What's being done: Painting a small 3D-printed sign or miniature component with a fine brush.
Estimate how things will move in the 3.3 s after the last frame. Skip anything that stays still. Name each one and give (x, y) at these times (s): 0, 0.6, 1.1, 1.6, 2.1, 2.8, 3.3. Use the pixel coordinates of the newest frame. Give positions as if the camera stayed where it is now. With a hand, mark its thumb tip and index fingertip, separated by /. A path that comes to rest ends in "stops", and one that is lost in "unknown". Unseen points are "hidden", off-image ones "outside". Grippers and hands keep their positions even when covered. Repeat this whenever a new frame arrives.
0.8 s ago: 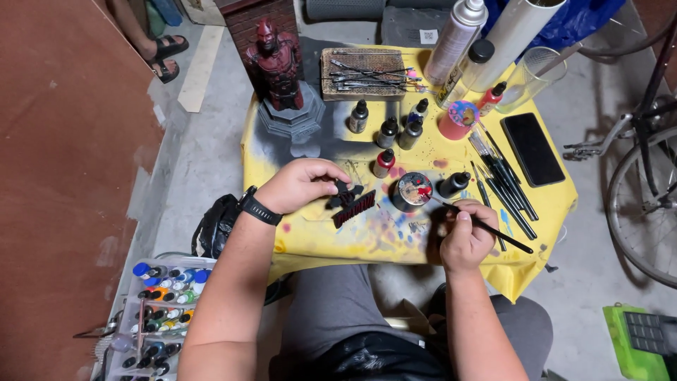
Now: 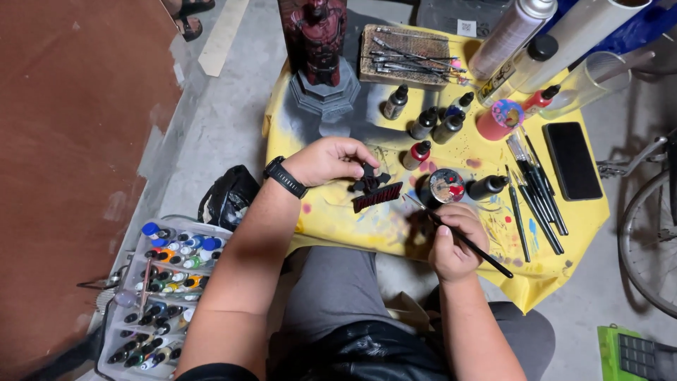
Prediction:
black fine paintbrush: (463, 239) (447, 234) (446, 234) (446, 233) (446, 232) (479, 243) (507, 234)
right hand: (442, 223)/(444, 220) (426, 215)/(429, 214) (424, 216)/(426, 213) (425, 214)/(427, 212) (425, 214)/(427, 212) (461, 223)/(460, 220) (491, 219)/(488, 215)

